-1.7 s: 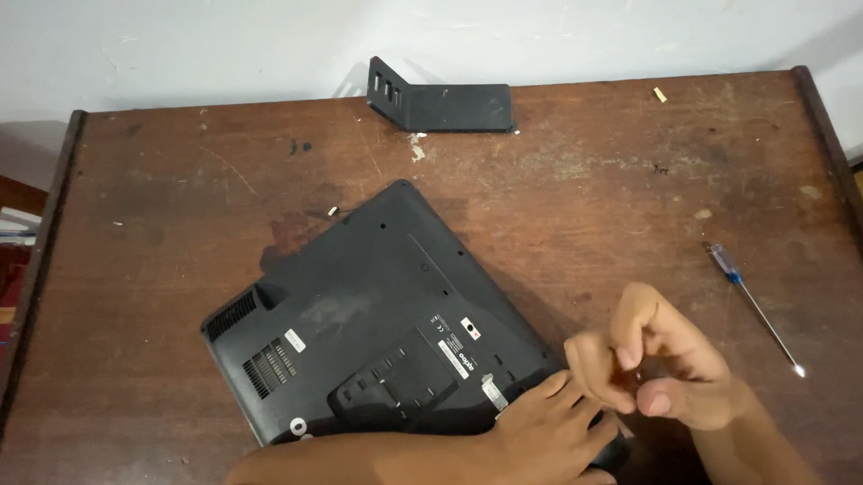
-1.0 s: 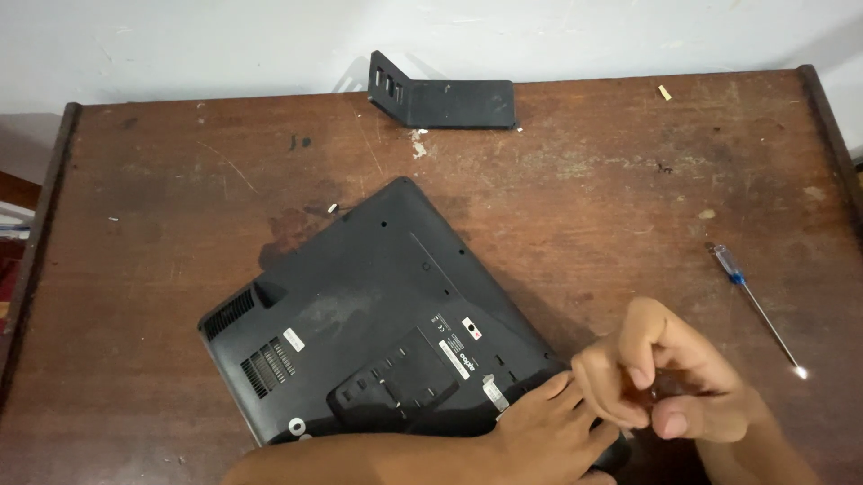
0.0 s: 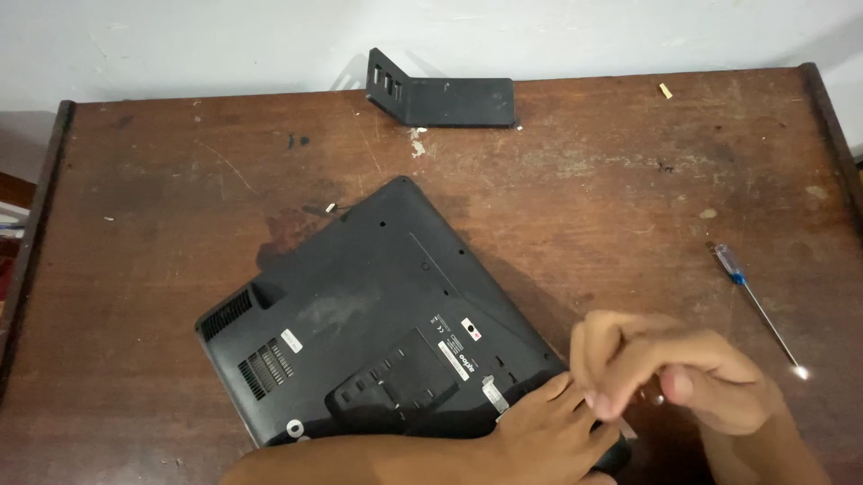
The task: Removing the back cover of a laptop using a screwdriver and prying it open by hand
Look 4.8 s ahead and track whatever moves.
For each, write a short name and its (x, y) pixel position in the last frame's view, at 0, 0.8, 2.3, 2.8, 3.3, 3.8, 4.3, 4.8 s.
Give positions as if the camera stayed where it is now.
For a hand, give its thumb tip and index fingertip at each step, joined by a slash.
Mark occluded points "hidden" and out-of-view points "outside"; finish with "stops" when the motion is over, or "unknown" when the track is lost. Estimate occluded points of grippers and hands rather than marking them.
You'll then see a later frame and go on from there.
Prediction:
long screwdriver with amber handle: (642, 391) (635, 373) (641, 354) (630, 367) (628, 360) (644, 350) (671, 352) (737, 360)
left hand: (621, 479)/(616, 412) (618, 481)/(616, 412) (620, 482)/(607, 417) (617, 482)/(614, 413) (620, 483)/(609, 415) (618, 482)/(609, 414) (616, 482)/(607, 415) (621, 410)/(601, 396)
right hand: (667, 381)/(605, 424) (652, 349)/(590, 383) (701, 344)/(619, 349) (656, 353)/(581, 349) (646, 363)/(590, 376) (668, 329)/(614, 373) (704, 332)/(642, 373) outside/(834, 398)

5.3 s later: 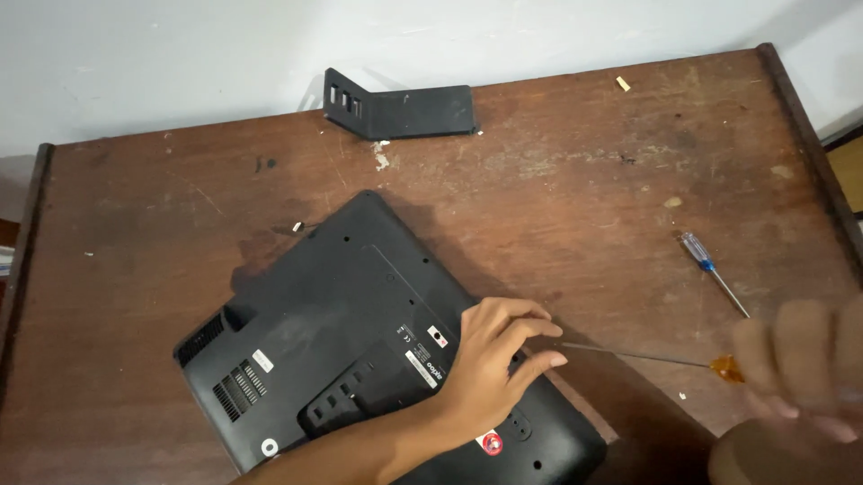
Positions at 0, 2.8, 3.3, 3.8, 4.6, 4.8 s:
long screwdriver with amber handle: (725, 368) hidden hidden hidden (451, 306) (431, 311)
left hand: (563, 353)/(558, 333) (567, 242)/(569, 215) (330, 391)/(252, 379) (361, 394)/(290, 353) (444, 405)/(449, 322) (443, 398)/(450, 330)

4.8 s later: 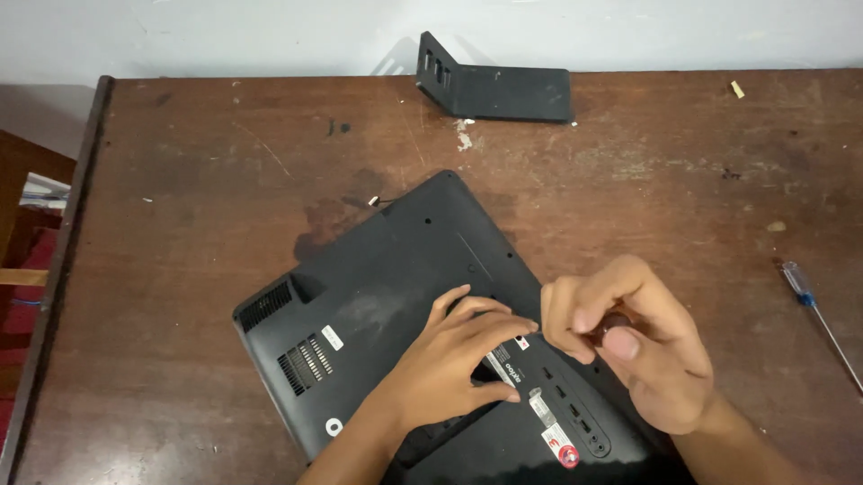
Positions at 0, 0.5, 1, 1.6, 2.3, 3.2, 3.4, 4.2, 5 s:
long screwdriver with amber handle: (608, 327) (609, 343) (579, 353) (573, 351) (570, 350) (544, 347) (557, 345) (565, 341) (569, 347)
left hand: (519, 400)/(536, 331) (525, 391)/(525, 318) (524, 388)/(522, 316) (523, 385)/(518, 311) (523, 382)/(518, 308) (522, 379)/(517, 310) (523, 380)/(518, 310) (519, 376)/(514, 311) (520, 375)/(511, 313)
right hand: (614, 335)/(583, 339) (613, 357)/(572, 367) (562, 394)/(578, 339) (566, 393)/(561, 321) (571, 367)/(554, 314) (533, 371)/(552, 338) (568, 373)/(542, 320) (572, 353)/(533, 332) (592, 349)/(530, 327)

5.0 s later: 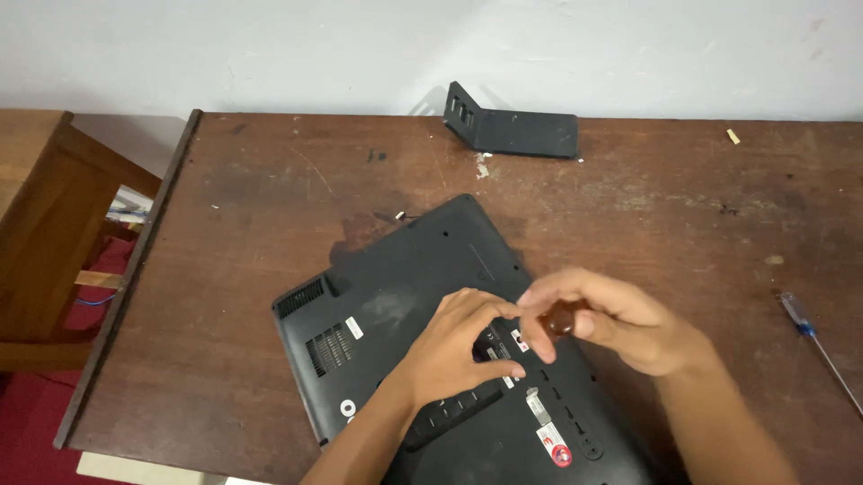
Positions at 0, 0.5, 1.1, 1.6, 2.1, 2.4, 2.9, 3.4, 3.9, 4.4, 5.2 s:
right hand: (575, 322)/(525, 305) (576, 322)/(546, 324) (583, 323)/(546, 325) (580, 332)/(559, 316) (582, 314)/(555, 320) (587, 324)/(573, 311) (597, 324)/(561, 314) (579, 301)/(523, 317) (583, 317)/(539, 334) (567, 344)/(554, 325) (577, 333)/(539, 331)

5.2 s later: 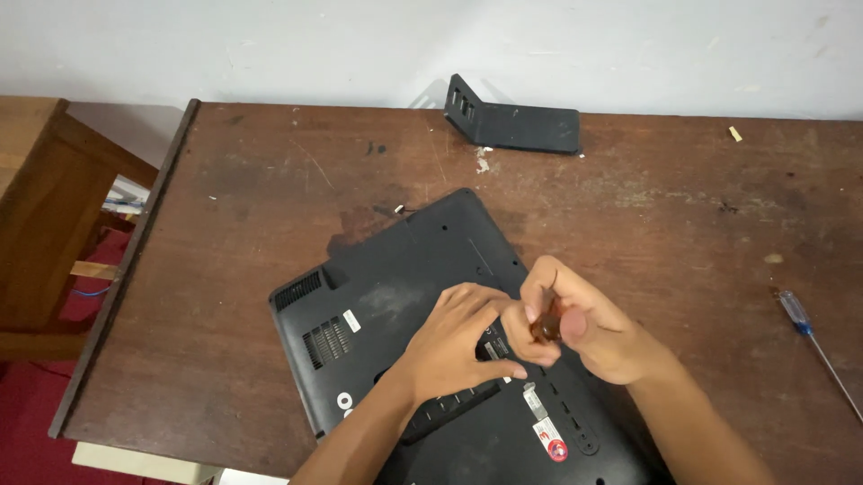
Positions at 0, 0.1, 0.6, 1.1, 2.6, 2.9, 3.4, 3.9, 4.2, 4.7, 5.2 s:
black Axioo laptop: (448, 372) (448, 372) (448, 372) (448, 372) (452, 375) (456, 366) (423, 350) (420, 347) (426, 333) stops
long screwdriver with amber handle: (545, 327) (551, 314) (551, 324) (548, 303) hidden (551, 210) (624, 250) (705, 334) (729, 377) (806, 338) (733, 353)
right hand: (574, 324)/(536, 323) (577, 307)/(536, 323) (553, 340)/(538, 324) (569, 297)/(527, 299) (490, 212)/(506, 221) (448, 244)/(482, 212) (477, 248)/(526, 213) (543, 300)/(612, 279) (560, 317)/(633, 306) (812, 314)/(815, 341) (802, 344)/(720, 372)

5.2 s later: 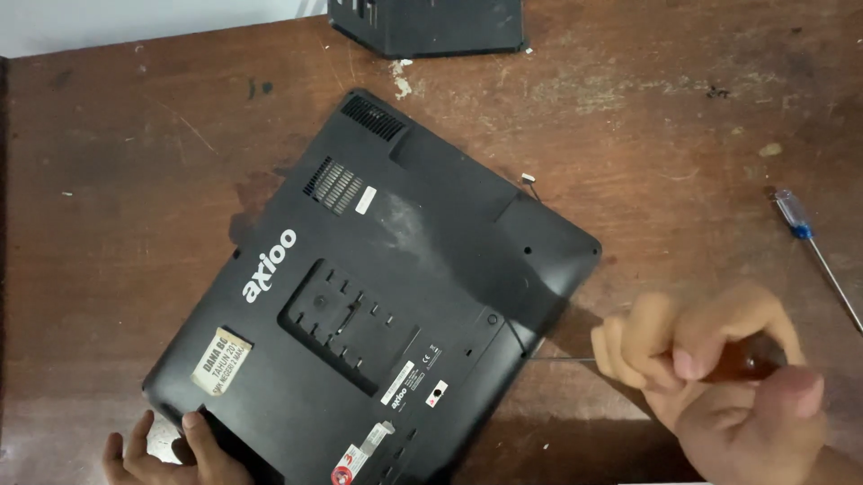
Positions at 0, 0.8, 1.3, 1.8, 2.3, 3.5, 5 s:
black Axioo laptop: (360, 323) (356, 329) (351, 331) (333, 374) stops
long screwdriver with amber handle: (701, 361) (652, 412) (623, 408) (596, 484) (619, 449) (620, 456) (630, 431)
left hand: (193, 412)/(149, 416) (198, 410)/(158, 414) (205, 407)/(156, 409) (228, 412)/(178, 412) (504, 353)/(497, 278) (515, 318)/(503, 273) (517, 322)/(505, 278)
right hand: (806, 370)/(686, 373) (749, 463)/(612, 408) (708, 453)/(581, 412) outside outside/(582, 439) outside/(569, 476) (664, 394)/(601, 414)

